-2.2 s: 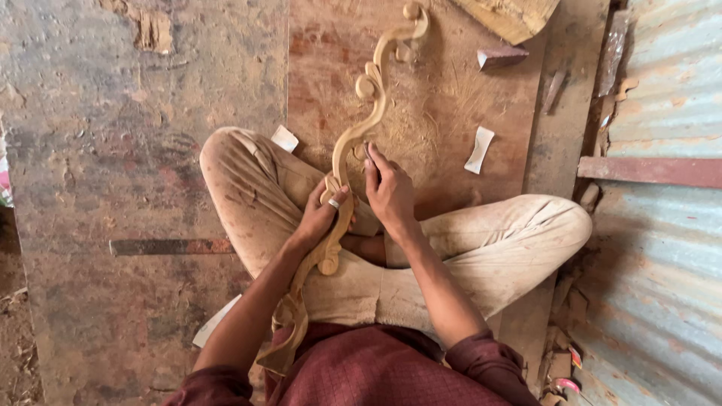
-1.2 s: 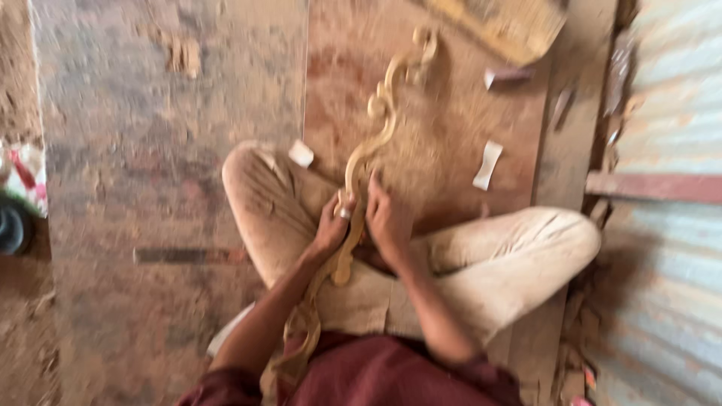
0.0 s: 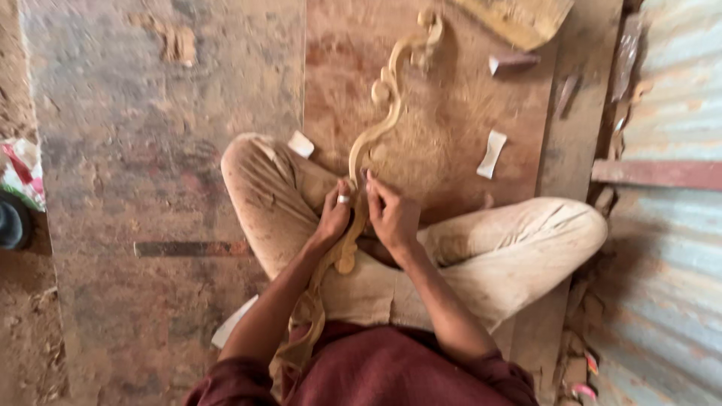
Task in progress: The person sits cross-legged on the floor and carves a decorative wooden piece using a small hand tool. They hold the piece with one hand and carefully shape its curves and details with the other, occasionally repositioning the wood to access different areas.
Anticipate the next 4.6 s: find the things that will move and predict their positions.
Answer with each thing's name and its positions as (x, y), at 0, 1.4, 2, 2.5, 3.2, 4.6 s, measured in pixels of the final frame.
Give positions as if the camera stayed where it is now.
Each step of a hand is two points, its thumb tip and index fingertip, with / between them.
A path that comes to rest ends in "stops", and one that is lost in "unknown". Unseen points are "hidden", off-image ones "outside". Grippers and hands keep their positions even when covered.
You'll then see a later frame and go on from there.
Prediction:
small folded sandpaper piece: (367, 177) (360, 160) (360, 159) (354, 183) (352, 189) (353, 179)
left hand: (342, 181)/(359, 193) (336, 182)/(358, 189) (334, 183)/(353, 200) (332, 183)/(354, 195) (324, 183)/(356, 188) (329, 190)/(359, 189)
right hand: (370, 189)/(369, 175) (361, 187)/(359, 176) (357, 187)/(356, 180) (360, 185)/(356, 168) (356, 185)/(352, 170) (361, 176)/(355, 162)

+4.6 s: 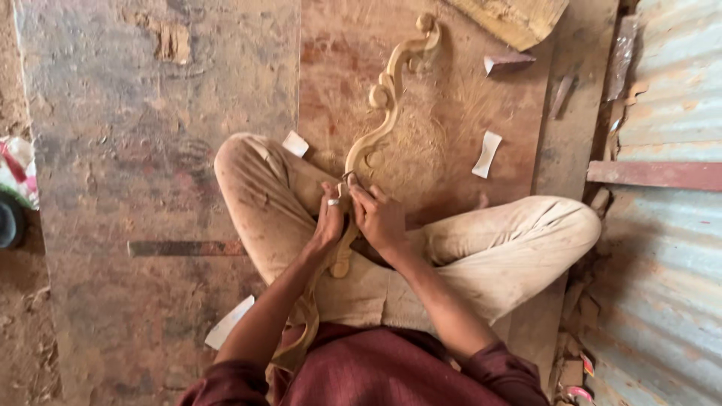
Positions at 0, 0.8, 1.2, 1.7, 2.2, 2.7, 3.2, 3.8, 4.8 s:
long carved wooden scroll piece: (346, 205) (346, 205) (348, 205) (343, 203) (344, 205) (359, 176) stops
small folded sandpaper piece: (349, 179) (355, 180) (356, 161) (351, 190) (353, 182) (360, 163) (370, 188) (370, 153) (368, 152)
left hand: (325, 190)/(355, 189) (325, 182)/(352, 196) (322, 182)/(349, 201) (322, 182)/(350, 195) (325, 180)/(349, 198) (342, 167)/(365, 183) (351, 165)/(370, 182) (344, 167)/(365, 187) (346, 161)/(362, 179)
right hand: (357, 176)/(351, 162) (359, 189)/(357, 177) (359, 187)/(359, 173) (356, 194)/(353, 181) (355, 195)/(353, 179) (363, 181)/(361, 169) (368, 179)/(365, 167) (370, 176)/(369, 163) (365, 174)/(366, 170)

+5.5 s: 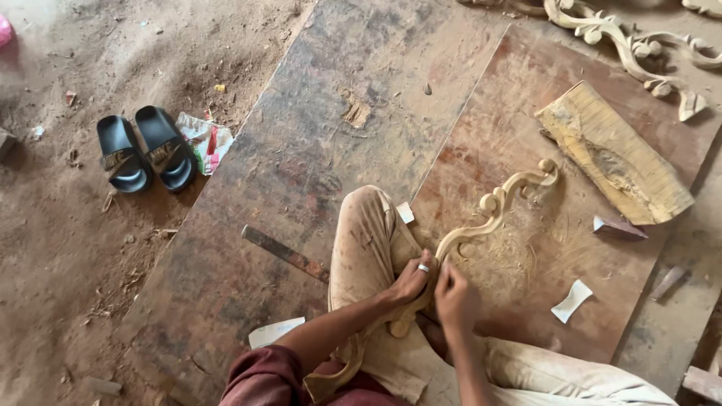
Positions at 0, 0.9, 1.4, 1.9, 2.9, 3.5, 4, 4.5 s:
long carved wooden scroll piece: (434, 267) (440, 256) (439, 231) (424, 261) (442, 220) (443, 203) (419, 245) (411, 285)
small folded sandpaper piece: (447, 261) (457, 235) (434, 294) (450, 287) (426, 324) (494, 332) (586, 249) (459, 273)
left hand: (426, 253)/(431, 276) (434, 242)/(443, 262) (425, 209)/(456, 207) (447, 232)/(481, 242) (443, 214)/(440, 207) (425, 189)/(433, 175) (369, 221)/(379, 209) (392, 279)/(401, 283)
right hand: (444, 269)/(445, 269) (458, 244)/(461, 233) (421, 295)/(428, 275) (420, 305)/(436, 284) (426, 311)/(412, 299) (473, 347)/(468, 337) (571, 244)/(579, 237) (450, 272)/(466, 261)

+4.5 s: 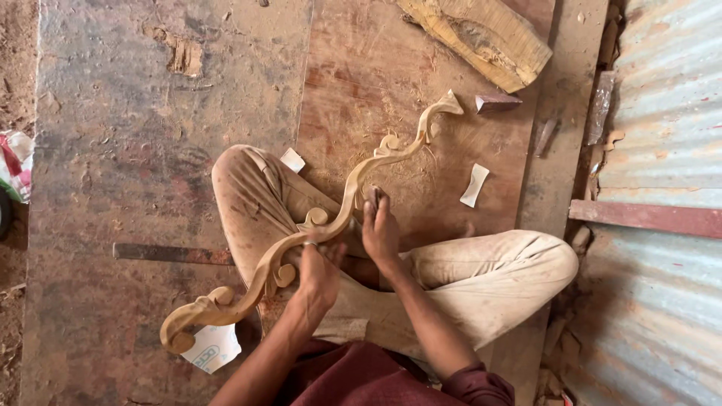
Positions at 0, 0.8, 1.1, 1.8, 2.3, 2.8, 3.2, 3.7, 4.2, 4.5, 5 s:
small folded sandpaper piece: (376, 196) (363, 207) (366, 204) (378, 186) (374, 163) (355, 186) (355, 184) (348, 190) (363, 178) (359, 186) (372, 159)
left hand: (315, 227)/(327, 227) (360, 167)/(377, 181) (361, 168)/(378, 181) (338, 222)/(326, 216) (354, 220)/(337, 212) (355, 220)/(338, 201) (358, 218)/(341, 209) (357, 218)/(340, 207) (357, 219)/(345, 217) (359, 221)/(343, 219) (360, 220)/(339, 215)
right hand: (367, 199)/(378, 183) (360, 215)/(358, 198) (365, 220)/(362, 202) (380, 195)/(382, 183) (380, 175)/(376, 159) (367, 186)/(356, 176) (358, 188)/(349, 183) (361, 186)/(354, 177) (362, 181)/(355, 172) (365, 185)/(357, 177) (368, 180)/(363, 175)

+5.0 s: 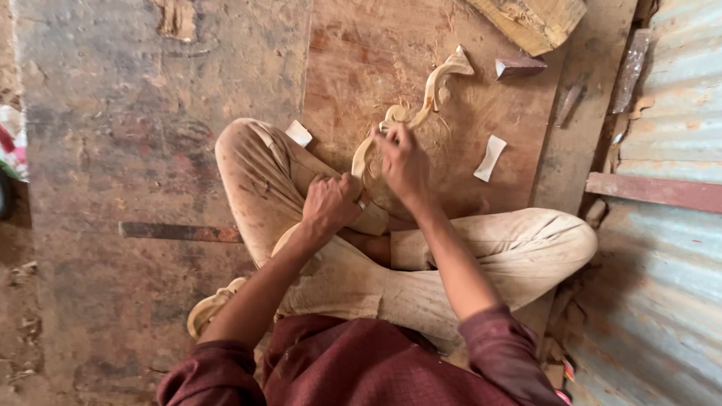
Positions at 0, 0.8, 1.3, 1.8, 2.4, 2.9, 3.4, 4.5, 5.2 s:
long carved wooden scroll piece: (336, 206) (337, 205) (332, 205) (322, 224) (327, 203) (328, 202) (327, 203) (348, 200) (365, 180)
small folded sandpaper piece: (381, 130) (377, 137) (352, 166) (405, 126) (393, 117) (394, 136) (393, 131) hidden hidden
left hand: (368, 194)/(346, 189) (364, 193)/(350, 194) (359, 196)/(348, 191) (346, 224)/(314, 184) (350, 187)/(339, 142) (347, 179)/(348, 134) (349, 181)/(348, 138) (362, 171)/(361, 132) (380, 155)/(381, 119)
right hand: (376, 153)/(371, 147) (373, 156)/(372, 150) (360, 160)/(355, 156) (410, 140)/(407, 124) (393, 136)/(383, 126) (393, 137)/(389, 119) (394, 132)/(390, 113) (406, 126)/(413, 127) (408, 116)/(406, 110)

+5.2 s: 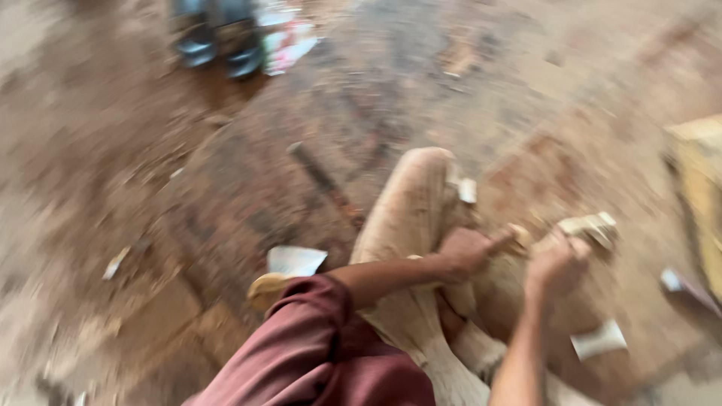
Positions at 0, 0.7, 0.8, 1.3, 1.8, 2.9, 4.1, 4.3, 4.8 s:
long carved wooden scroll piece: (460, 259) (419, 234) (418, 233) (418, 246) stops
small folded sandpaper piece: hidden (532, 221) (506, 230) (532, 224) (526, 239) (552, 220) (564, 221) (581, 214) (567, 228)
left hand: (489, 251)/(517, 228) (454, 234)/(478, 209) (454, 232)/(479, 206) (456, 240)/(484, 213) (450, 247)/(484, 218) (445, 247)/(478, 216) (454, 243)/(481, 214) stops
right hand: (540, 244)/(543, 238) (511, 238)/(520, 226) (503, 240)/(514, 228) (515, 235)/(520, 225) (535, 238)/(532, 228) (560, 230)/(554, 218) (570, 221)/(562, 218) (591, 222)/(577, 221) (557, 216)/(547, 217)

